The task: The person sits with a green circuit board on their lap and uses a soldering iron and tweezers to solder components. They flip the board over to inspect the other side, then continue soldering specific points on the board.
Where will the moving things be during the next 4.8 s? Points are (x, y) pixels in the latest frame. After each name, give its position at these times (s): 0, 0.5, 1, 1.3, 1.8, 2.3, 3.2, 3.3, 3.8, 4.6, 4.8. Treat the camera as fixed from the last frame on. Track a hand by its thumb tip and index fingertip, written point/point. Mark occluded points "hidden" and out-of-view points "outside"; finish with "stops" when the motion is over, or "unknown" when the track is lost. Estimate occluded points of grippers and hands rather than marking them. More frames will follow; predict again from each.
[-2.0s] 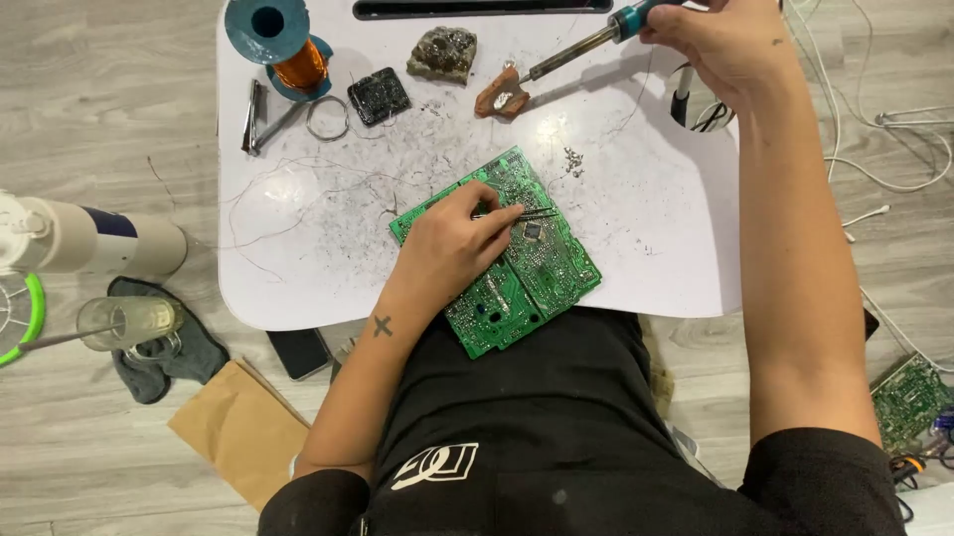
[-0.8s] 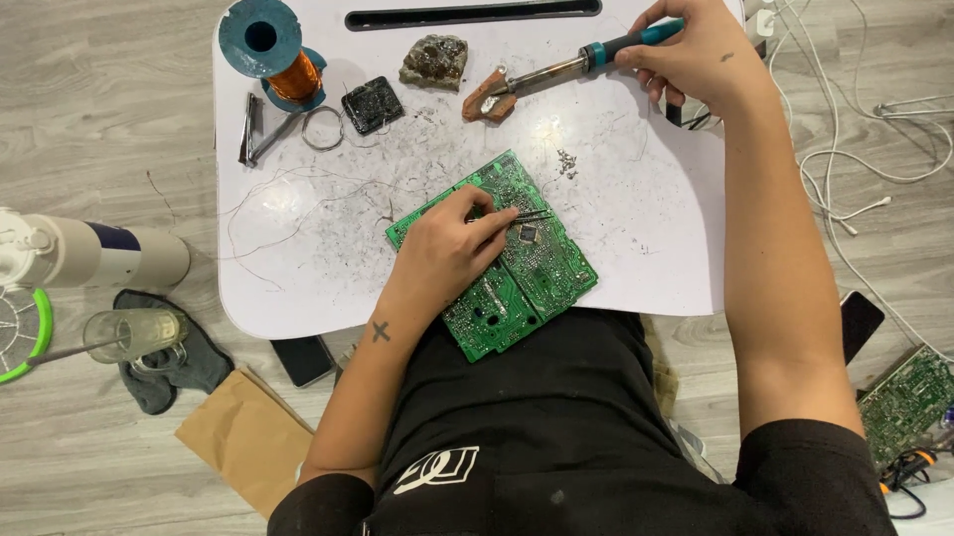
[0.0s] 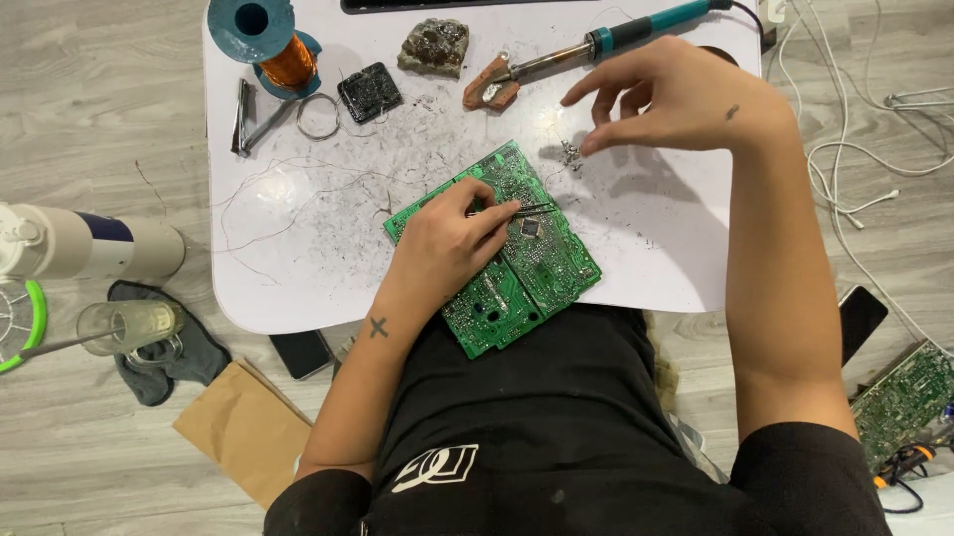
green circuit board with brown reverse side: (501, 253) (501, 253) (501, 253) (501, 253) (501, 253) (501, 253) (501, 253) (501, 253) (501, 253) (511, 231) (509, 232)
metal tweezers: (513, 211) (516, 211) (506, 209) (506, 207) (479, 221) (481, 224) (416, 201) (387, 192) (379, 185) stops
left hand: (506, 220)/(515, 203) (505, 217)/(513, 203) (508, 213)/(513, 201) (507, 211)/(513, 202) (466, 225)/(479, 208) (468, 226)/(479, 214) (408, 203)/(417, 190) (382, 198)/(388, 185) (382, 189)/(380, 175) (512, 191)/(492, 196) (507, 216)/(501, 220)
right hand: (581, 149)/(571, 113) (542, 172)/(547, 174) (513, 178)/(521, 185) (514, 176)/(521, 183) (515, 179)/(518, 182) (548, 149)/(555, 146) (523, 168)/(527, 161) (548, 155)/(548, 147) (581, 309)/(592, 204) (588, 280)/(591, 222) (585, 280)/(588, 222)

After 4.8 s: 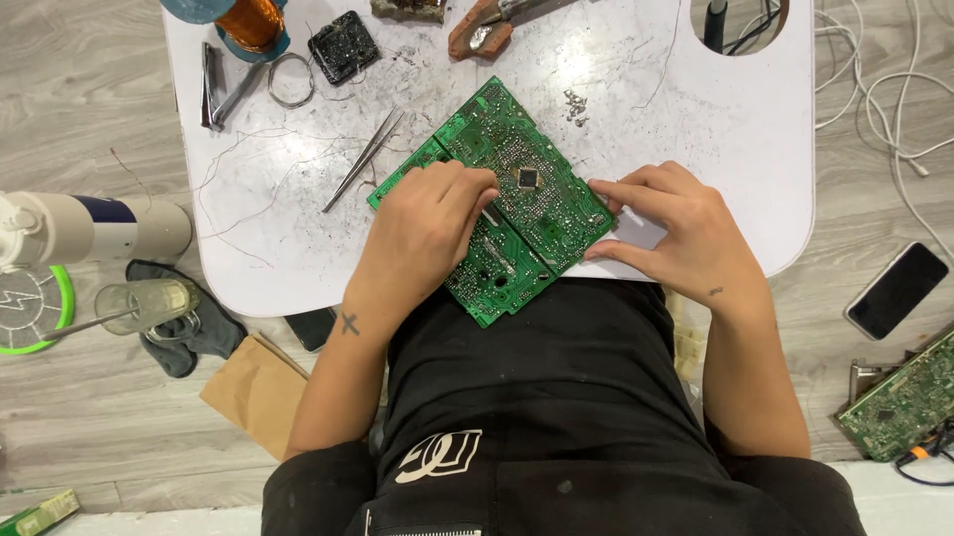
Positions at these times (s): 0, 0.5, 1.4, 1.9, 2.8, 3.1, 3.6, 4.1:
green circuit board with brown reverse side: (498, 205) (488, 207) (500, 208) (525, 207) (517, 219) (521, 221) (530, 224) (534, 225)
left hand: (491, 189)/(485, 193) (465, 180)/(468, 179) (471, 167)/(483, 167) (476, 204)/(489, 197) (476, 249)/(479, 240) (468, 252)/(475, 245) (479, 212)/(499, 180) (496, 236)/(495, 225)
right hand: (586, 255)/(589, 190) (522, 315)/(580, 161) (483, 326)/(498, 231) (538, 325)/(530, 230) (532, 294)/(523, 207) (538, 304)/(530, 211) (632, 269)/(602, 243) (611, 277)/(598, 234)

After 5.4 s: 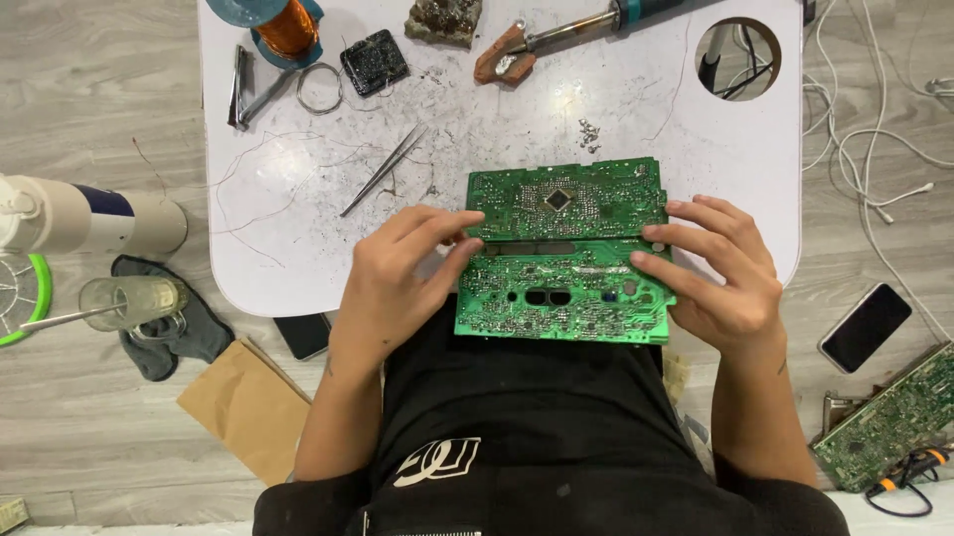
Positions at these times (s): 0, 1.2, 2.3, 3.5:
green circuit board with brown reverse side: (563, 250) (616, 140) (608, 275) (550, 238)
left hand: (477, 244)/(482, 219) (531, 248)/(540, 203) (527, 331)/(525, 292) (474, 207)/(452, 226)
right hand: (667, 257)/(634, 256) (705, 135)/(703, 137) (690, 336)/(693, 331) (654, 275)/(652, 260)

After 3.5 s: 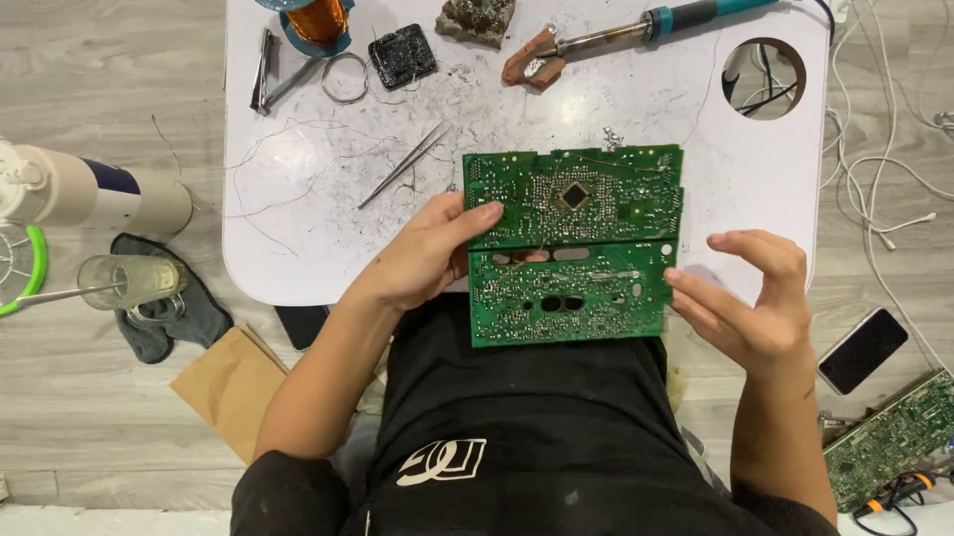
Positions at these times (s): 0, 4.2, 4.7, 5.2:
green circuit board with brown reverse side: (572, 246) (543, 241) stops
teal-handled soldering iron: (656, 24) hidden hidden (733, 119)
metal tweezers: (402, 165) (575, 137) (566, 121) (460, 185)
left hand: (498, 210)/(475, 228) (563, 131)/(562, 133) (538, 114)/(551, 114) (447, 192)/(451, 182)

